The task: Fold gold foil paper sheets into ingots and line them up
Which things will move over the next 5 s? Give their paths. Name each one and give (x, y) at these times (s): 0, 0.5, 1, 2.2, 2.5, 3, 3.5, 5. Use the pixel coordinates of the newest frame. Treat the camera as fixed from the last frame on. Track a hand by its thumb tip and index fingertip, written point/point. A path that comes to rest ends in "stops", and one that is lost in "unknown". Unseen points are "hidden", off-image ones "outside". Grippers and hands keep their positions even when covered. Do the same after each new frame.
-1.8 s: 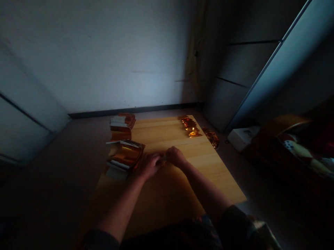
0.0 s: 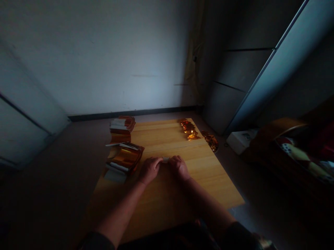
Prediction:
left hand: (159, 164)/(163, 161) (158, 159)/(161, 153) (160, 158)/(161, 158) (158, 162)/(163, 156) (157, 164)/(161, 159) (159, 163)/(161, 161) (161, 160)/(161, 161) (163, 166)/(169, 164)
right hand: (170, 163)/(168, 164) (172, 159)/(170, 160) (174, 159)/(171, 161) (173, 160)/(170, 158) (173, 163)/(169, 163) (171, 162)/(171, 164) (171, 162)/(171, 163) (173, 157)/(173, 155)

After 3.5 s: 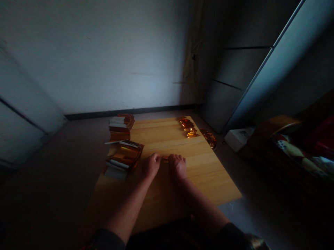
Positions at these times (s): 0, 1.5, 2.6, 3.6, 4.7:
left hand: (160, 157)/(160, 158) (163, 163)/(168, 161) (162, 164)/(168, 159) (161, 163)/(166, 162) (157, 167)/(162, 165)
right hand: (171, 159)/(170, 160) (173, 155)/(173, 152) (170, 154)/(175, 145) (170, 158)/(167, 159) (171, 160)/(168, 157)

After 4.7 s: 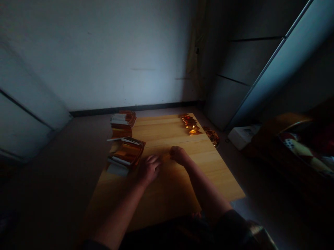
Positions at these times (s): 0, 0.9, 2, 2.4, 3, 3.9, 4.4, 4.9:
left hand: (158, 164)/(164, 162) (157, 166)/(161, 166) (160, 159)/(162, 157) (161, 157)/(163, 157) (160, 156)/(162, 157) (163, 154)/(165, 152) stops
right hand: (173, 157)/(170, 155) (164, 160)/(169, 153) (171, 157)/(169, 157) (171, 156)/(168, 154) (169, 155)/(169, 158) (172, 153)/(172, 156) stops

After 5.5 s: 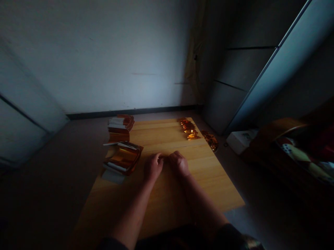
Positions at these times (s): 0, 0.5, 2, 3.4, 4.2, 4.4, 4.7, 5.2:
left hand: (161, 158)/(161, 154) (159, 159)/(162, 157) (161, 158)/(160, 152) (160, 161)/(158, 150) (160, 159)/(159, 151) (161, 159)/(159, 151) (161, 160)/(157, 150) (160, 157)/(156, 149)

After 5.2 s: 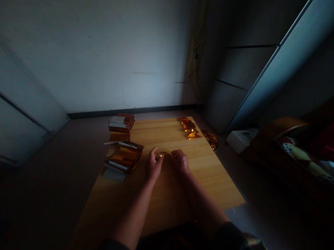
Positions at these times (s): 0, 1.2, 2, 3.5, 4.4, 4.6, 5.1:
gold foil paper ingot: (165, 155) (166, 155) (182, 149) (196, 139) stops
left hand: (161, 156)/(156, 148) (161, 158)/(159, 149) (164, 161)/(160, 149) (162, 162)/(160, 152) (136, 161)/(129, 156) (136, 161)/(131, 160) (129, 160)/(128, 164)
right hand: (172, 155)/(170, 155) (172, 156)/(170, 156) (190, 148)/(188, 151) (201, 141)/(201, 140) (171, 155)/(170, 158) stops

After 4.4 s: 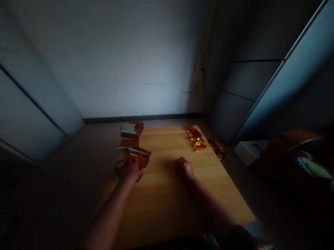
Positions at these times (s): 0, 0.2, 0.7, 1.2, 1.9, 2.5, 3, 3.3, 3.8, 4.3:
white-backed gold foil sheet: (134, 162) (134, 161) (134, 163) (157, 153) (174, 173) (176, 173) (177, 166) stops
left hand: (144, 166)/(137, 162) (143, 167)/(139, 165) (138, 165)/(136, 169) (150, 151)/(152, 147) unknown
right hand: (177, 163)/(176, 166) (177, 163)/(176, 166) (177, 162)/(176, 166) (170, 165)/(167, 165) (179, 160)/(175, 158) (176, 161)/(175, 163) (183, 165)/(181, 162) (181, 161)/(181, 163) stops

